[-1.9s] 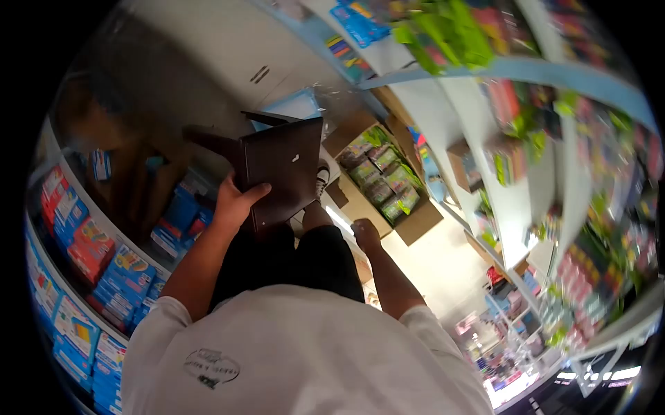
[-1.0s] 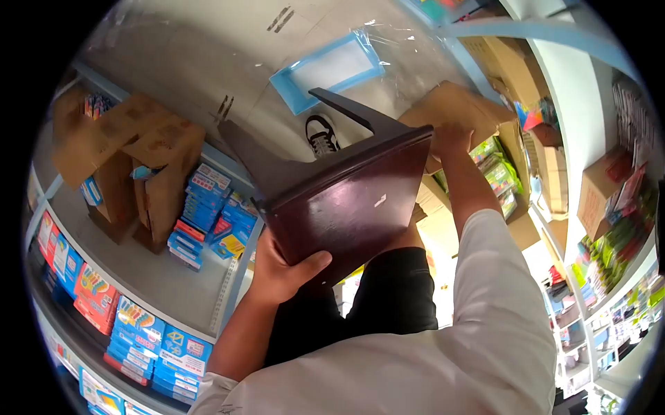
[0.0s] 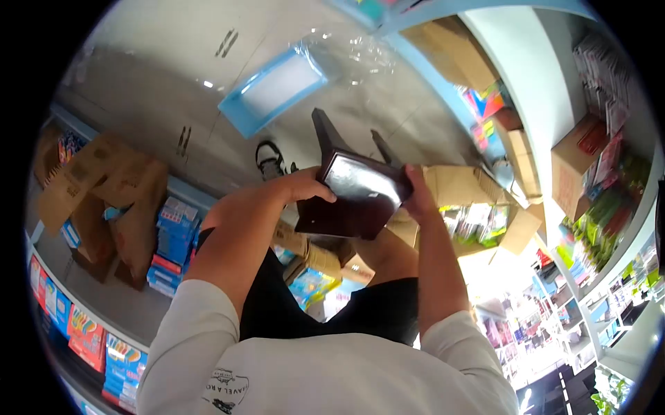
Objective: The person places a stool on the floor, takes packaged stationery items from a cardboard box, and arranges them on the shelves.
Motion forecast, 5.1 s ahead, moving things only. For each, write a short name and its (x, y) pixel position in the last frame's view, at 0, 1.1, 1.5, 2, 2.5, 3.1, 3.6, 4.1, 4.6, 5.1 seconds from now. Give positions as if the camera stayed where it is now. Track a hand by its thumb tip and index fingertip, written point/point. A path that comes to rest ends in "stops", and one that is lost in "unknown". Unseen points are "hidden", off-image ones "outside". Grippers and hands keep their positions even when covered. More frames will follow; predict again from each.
open cardboard box of stationery packs: (473, 218) (473, 218) (473, 218) (466, 206) (473, 214) (476, 225) (484, 235) (486, 238) (495, 240) (495, 240)
left hand: (337, 197)/(342, 175) (337, 171)/(336, 163) (368, 134)/(375, 122) (384, 172)/(394, 163) (474, 238)/(479, 232) (437, 182)/(446, 171) (448, 177)/(459, 167) (385, 92)/(397, 87) (465, 193)/(472, 187) (448, 232)/(454, 227)
right hand: (410, 166)/(399, 167) (468, 182)/(474, 169) (455, 227)/(454, 227) (419, 200)/(424, 194) (442, 194)/(433, 187) (429, 206)/(422, 202) (427, 217)/(421, 214) (452, 217)/(448, 216) (484, 256)/(478, 258) (449, 286)/(441, 287)

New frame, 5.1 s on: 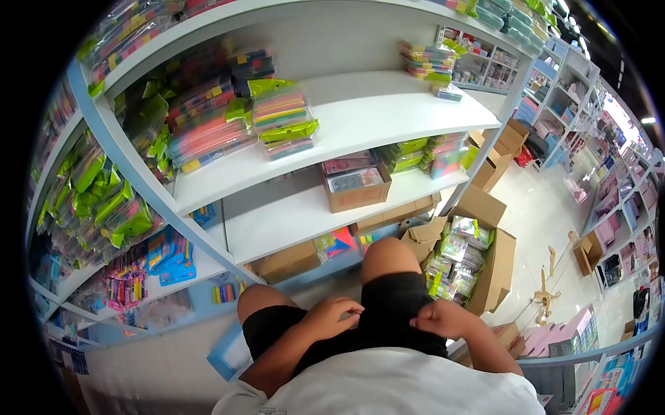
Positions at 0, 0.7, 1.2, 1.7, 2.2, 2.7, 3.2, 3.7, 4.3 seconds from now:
stack of colored stick packs: (282, 119) (282, 119) (282, 119) (289, 105) (288, 107) (291, 104) stops
left hand: (356, 317)/(359, 310) (254, 209)/(251, 192) (286, 152)/(236, 121) (301, 148)/(256, 111) (299, 153)/(255, 112) (299, 149)/(258, 109) stops
right hand: (413, 324)/(427, 329) (447, 100)/(449, 105) (441, 60)/(443, 64) (438, 43)/(432, 55) (432, 39)/(431, 58) (441, 44)/(455, 71) (436, 42)/(460, 65) (429, 42)/(458, 54) (403, 49)/(419, 41)

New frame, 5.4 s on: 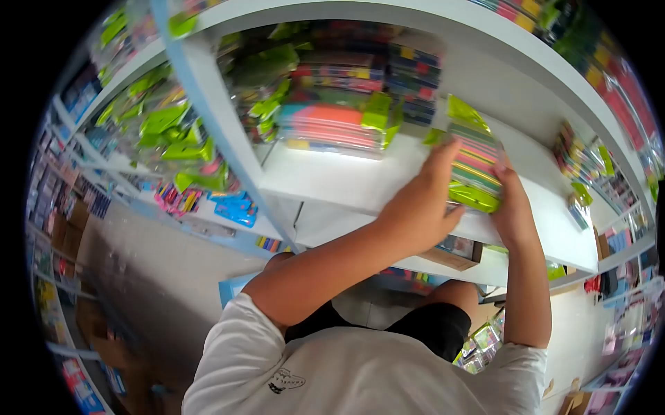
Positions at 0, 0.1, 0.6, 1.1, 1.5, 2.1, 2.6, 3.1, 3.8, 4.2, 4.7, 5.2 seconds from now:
stack of colored stick packs: (473, 161) (475, 159) (466, 113) (472, 121) (463, 98) (460, 91) stops
clear stationery packs with green headers: hidden hidden hidden hidden hidden hidden hidden hidden (488, 339) (491, 332) (482, 335) (507, 337)
left hand: (461, 210)/(452, 138) (465, 210)/(455, 138) (478, 143)/(463, 95) (462, 141)/(480, 104) (459, 118)/(469, 101) (458, 134)/(465, 125) (461, 141)/(472, 136) (455, 144)/(463, 138) (477, 324)/(484, 328) (401, 328)/(407, 325) (408, 325)/(414, 322) (486, 337)/(487, 301)
right hand: (497, 164)/(482, 144) (500, 160)/(484, 141) (491, 109)/(482, 110) (477, 141)/(490, 128) (468, 130)/(478, 123) (471, 128)/(481, 112) (475, 121)/(473, 117) (534, 192)/(534, 170) (484, 354)/(479, 354) (495, 330)/(486, 334) (490, 336)/(481, 335) (521, 343)/(514, 326)

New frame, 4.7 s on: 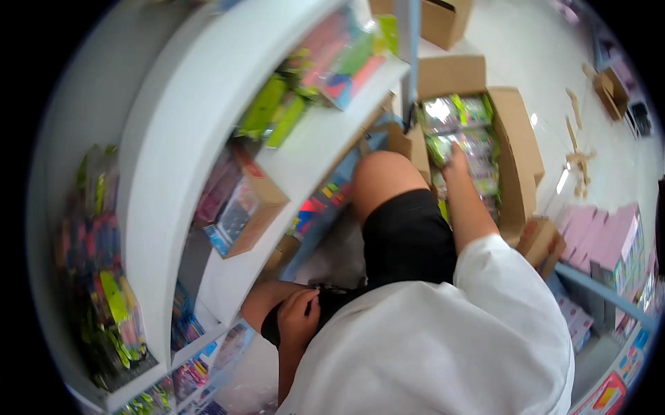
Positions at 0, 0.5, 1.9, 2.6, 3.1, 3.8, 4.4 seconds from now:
clear stationery packs with green headers: (445, 148) (375, 239) (112, 176) (109, 155) (105, 154) (108, 148) (108, 148)
left hand: (315, 299)/(315, 293) (312, 314)/(280, 260) (114, 193)/(105, 184) (130, 179)/(105, 174) (138, 178)/(115, 167) (136, 174)/(121, 164) (392, 274)/(400, 271)
right hand: (452, 141)/(447, 146) (404, 226)/(386, 193) (132, 193)/(106, 148) (124, 146)/(111, 125) (93, 200)/(82, 163) outside (481, 168)/(480, 165)

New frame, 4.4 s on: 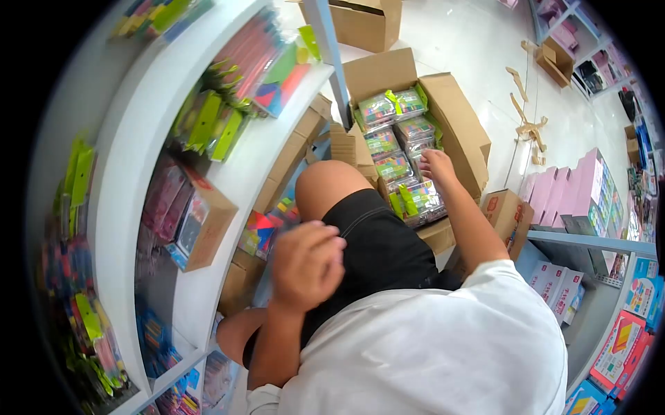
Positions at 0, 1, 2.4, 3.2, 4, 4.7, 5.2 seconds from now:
clear stationery packs with green headers: (416, 130) (420, 129) (81, 190) (82, 158) (80, 154) (66, 160) hidden
left hand: (333, 251)/(337, 243) (353, 219)/(355, 204) (65, 251)/(67, 228) (68, 193)/(47, 201) (94, 201)/(67, 189) (71, 180)/(56, 165) (345, 244)/(354, 235)
right hand: (422, 150)/(421, 149) (416, 125)/(414, 131) (52, 194)/(64, 196) (69, 156)/(75, 132) (74, 155)/(74, 142) (213, 178)/(190, 175) (436, 171)/(434, 149)

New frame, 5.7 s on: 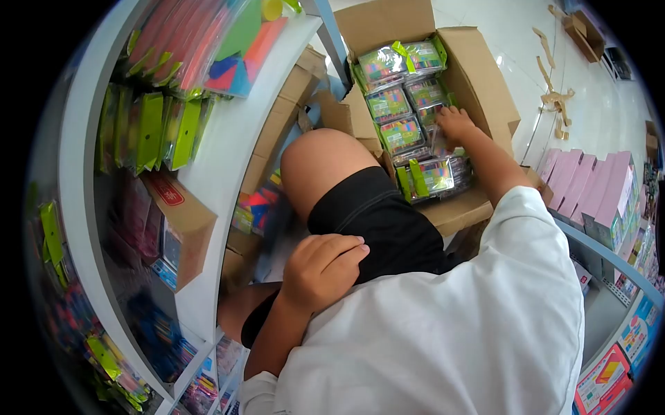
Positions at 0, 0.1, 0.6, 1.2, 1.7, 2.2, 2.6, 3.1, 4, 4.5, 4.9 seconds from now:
clear stationery packs with green headers: (439, 127) (439, 127) (442, 133) (333, 311) (223, 399) outside (80, 378) (62, 289) (43, 194) (45, 187) hidden
left hand: (351, 257)/(362, 250) (349, 260)/(361, 254) (339, 263)/(347, 255) (287, 332)/(270, 226) (222, 395)/(201, 343) outside/(118, 404) unknown
right hand: (453, 152)/(438, 121) (456, 151)/(440, 121) (449, 151)/(441, 116) (366, 264)/(349, 205) (210, 394)/(197, 309) unknown

